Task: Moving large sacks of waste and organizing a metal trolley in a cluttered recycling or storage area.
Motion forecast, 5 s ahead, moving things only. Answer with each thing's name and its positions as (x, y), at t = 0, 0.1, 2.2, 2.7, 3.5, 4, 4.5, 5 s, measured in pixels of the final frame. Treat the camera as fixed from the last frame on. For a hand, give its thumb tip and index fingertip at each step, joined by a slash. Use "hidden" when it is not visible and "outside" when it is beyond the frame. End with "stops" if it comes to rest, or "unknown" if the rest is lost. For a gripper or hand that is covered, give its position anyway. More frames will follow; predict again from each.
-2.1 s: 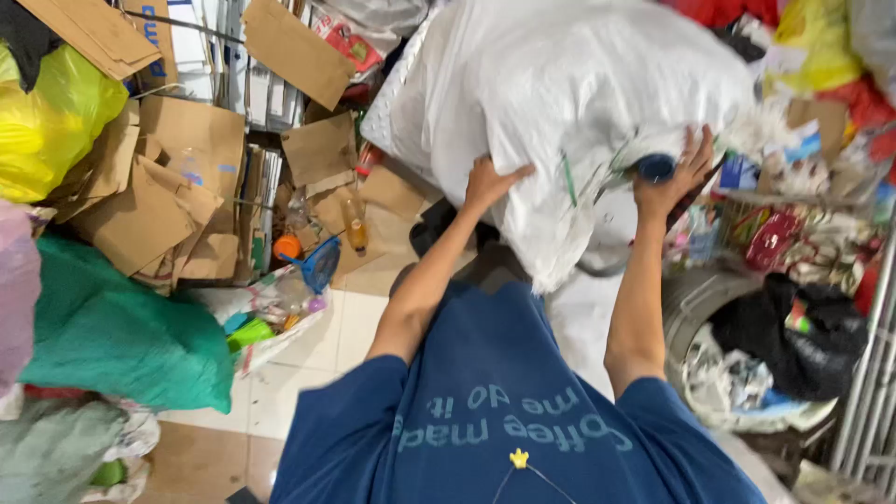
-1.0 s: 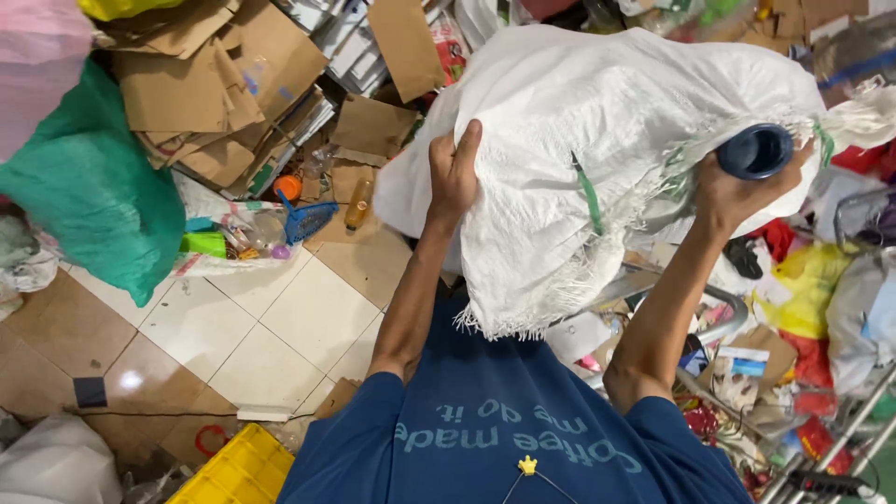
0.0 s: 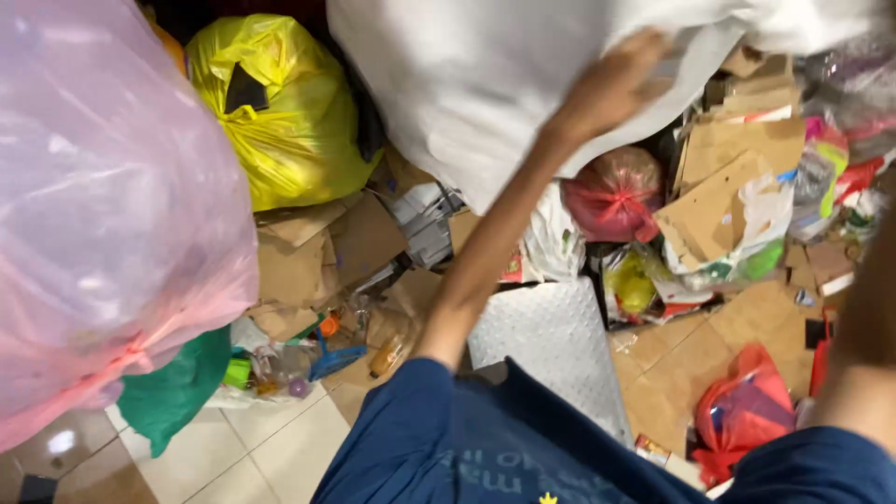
large white woven sack: (518, 70) (572, 57) (510, 74) (530, 81) (565, 93) (557, 111) stops
left hand: (671, 83)/(670, 39) (558, 86)/(539, 24) (433, 74)/(422, 55) unknown
right hand: (774, 59)/(830, 12) (686, 67)/(738, 11) unknown

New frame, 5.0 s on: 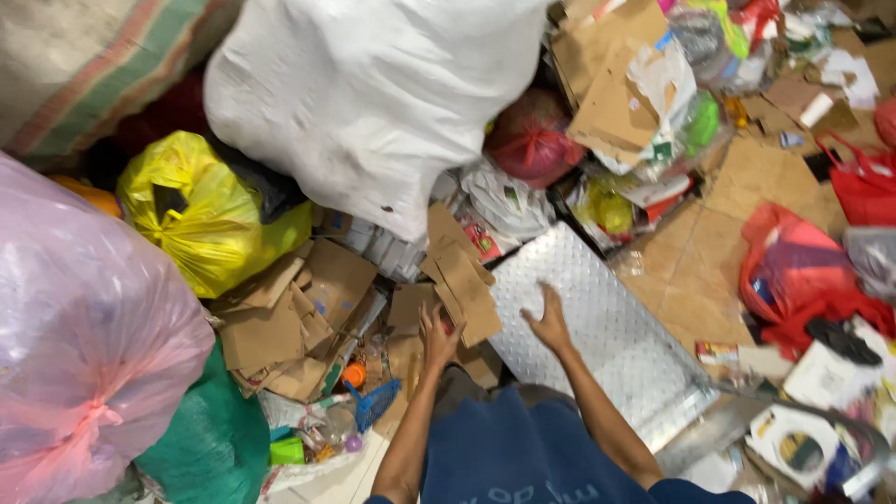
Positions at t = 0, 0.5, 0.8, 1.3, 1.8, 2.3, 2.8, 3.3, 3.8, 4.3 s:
metal platform trolley: (588, 336) (588, 336) (581, 357) (595, 411) (574, 460) (545, 465) (553, 449) (538, 464) (506, 470) outside
left hand: (465, 320)/(440, 301) (488, 402)/(468, 370) (472, 462)/(460, 438) outside outside outside outside outside outside outside
right hand: (524, 310)/(544, 280) (724, 488)/(744, 476) outside outside outside outside outside outside outside outside

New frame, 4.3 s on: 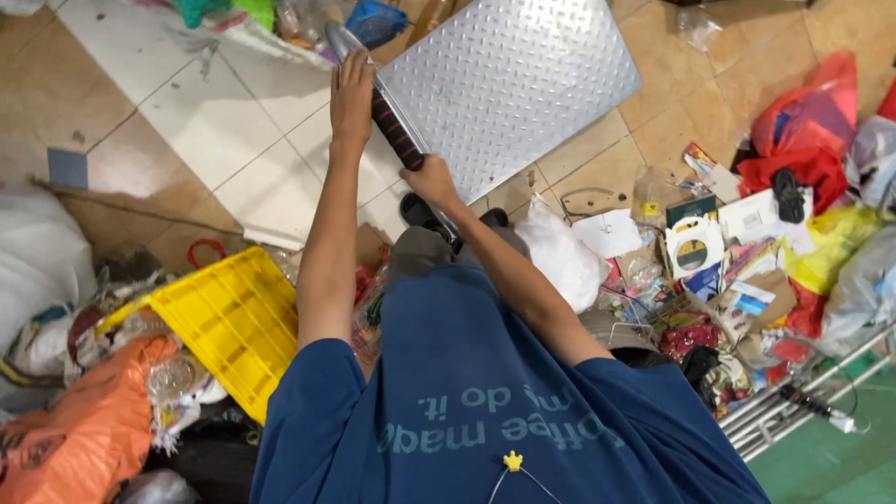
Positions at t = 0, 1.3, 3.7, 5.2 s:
metal platform trolley: (504, 87) (425, 112) (262, 149) (169, 129)
left hand: (369, 88)/(371, 70) (311, 148)/(295, 151) (147, 167)/(127, 166) (84, 157)/(89, 163)
right hand: (401, 172)/(415, 168) (292, 122)/(284, 120) unknown

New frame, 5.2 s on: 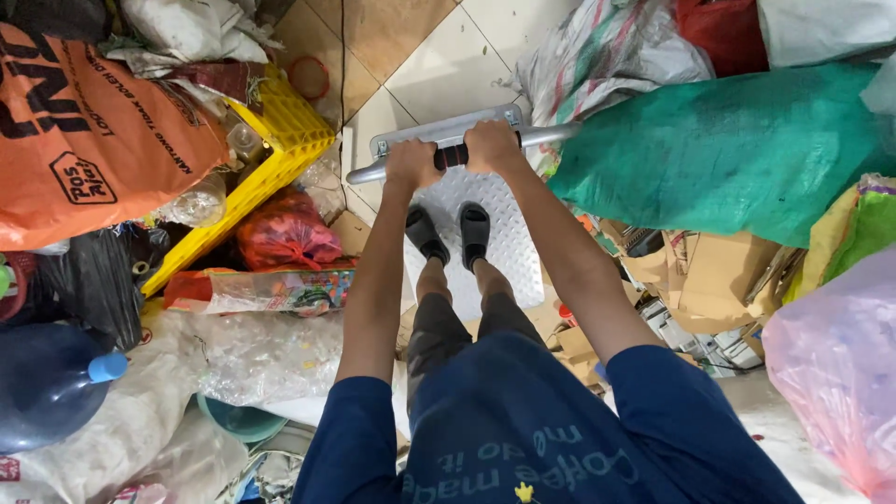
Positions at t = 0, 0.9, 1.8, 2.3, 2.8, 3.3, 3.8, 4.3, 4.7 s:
metal platform trolley: (469, 224) (445, 196) (435, 189) (443, 140) (455, 63) outside outside outside outside
left hand: (437, 173)/(430, 162) (399, 119)/(391, 110) (400, 129)/(389, 122) (413, 33)/(400, 21) unknown
right hand: (478, 165)/(477, 155) (438, 107)/(436, 98) (439, 122)/(437, 113) (459, 59)/(463, 42) unknown

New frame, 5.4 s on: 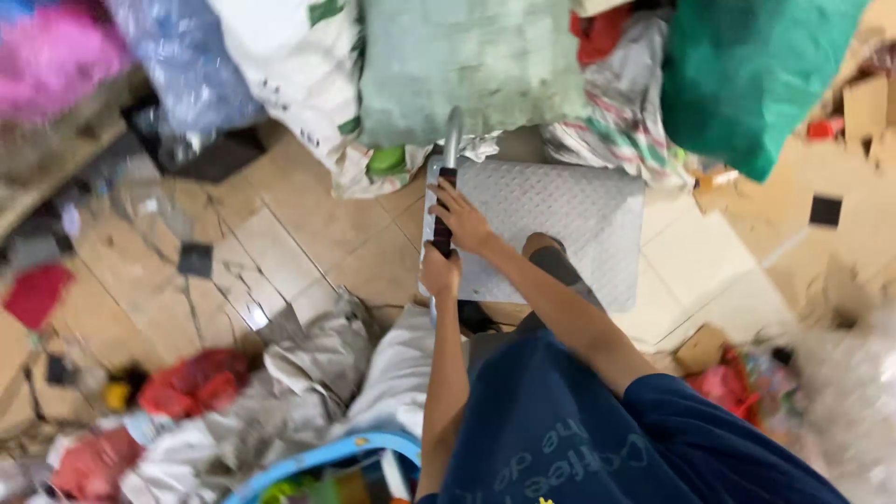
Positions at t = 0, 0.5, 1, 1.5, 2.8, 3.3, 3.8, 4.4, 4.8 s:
metal platform trolley: (539, 231) (557, 234) (604, 247) (639, 254) (556, 260) (518, 253) (461, 255) (428, 252) (403, 258)
left hand: (455, 250)/(437, 247) (471, 261)/(458, 256) (522, 274)/(523, 258) (602, 240)/(623, 238) (465, 238)/(474, 233) (398, 228)/(413, 223) (324, 240)/(335, 237) (237, 254)/(245, 252) (143, 219)/(149, 189)
right hand: (448, 223)/(434, 209) (472, 239)/(458, 231) (520, 255)/(519, 229) (585, 277)/(599, 267) (467, 270)/(472, 274) (399, 260)/(407, 263) (324, 276)/(334, 278) (230, 287)/(243, 291) (207, 298)/(228, 300)

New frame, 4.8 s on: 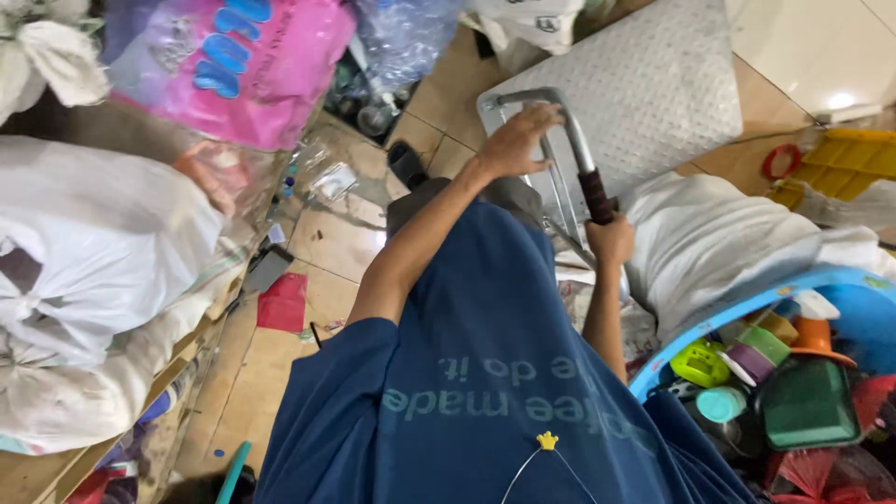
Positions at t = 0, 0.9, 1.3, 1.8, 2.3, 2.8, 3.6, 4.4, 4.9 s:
tied bundle of crushed bluish plastic bottles: (406, 35) (406, 35) outside (440, 20) (520, 16) (732, 142) (600, 168) (589, 155) (605, 163)
left hand: (548, 167)/(561, 132) outside outside (421, 95)/(369, 50) (423, 101)/(430, 56) (536, 145)/(556, 123) (562, 154)/(574, 119) (532, 166)/(554, 154) (545, 170)/(558, 152)
right hand: (591, 219)/(605, 213) outside outside (411, 50)/(405, 40) (432, 108)/(446, 123) (652, 303)/(695, 333) (585, 162)/(588, 156) (545, 172)/(555, 163) (555, 226)/(566, 222)

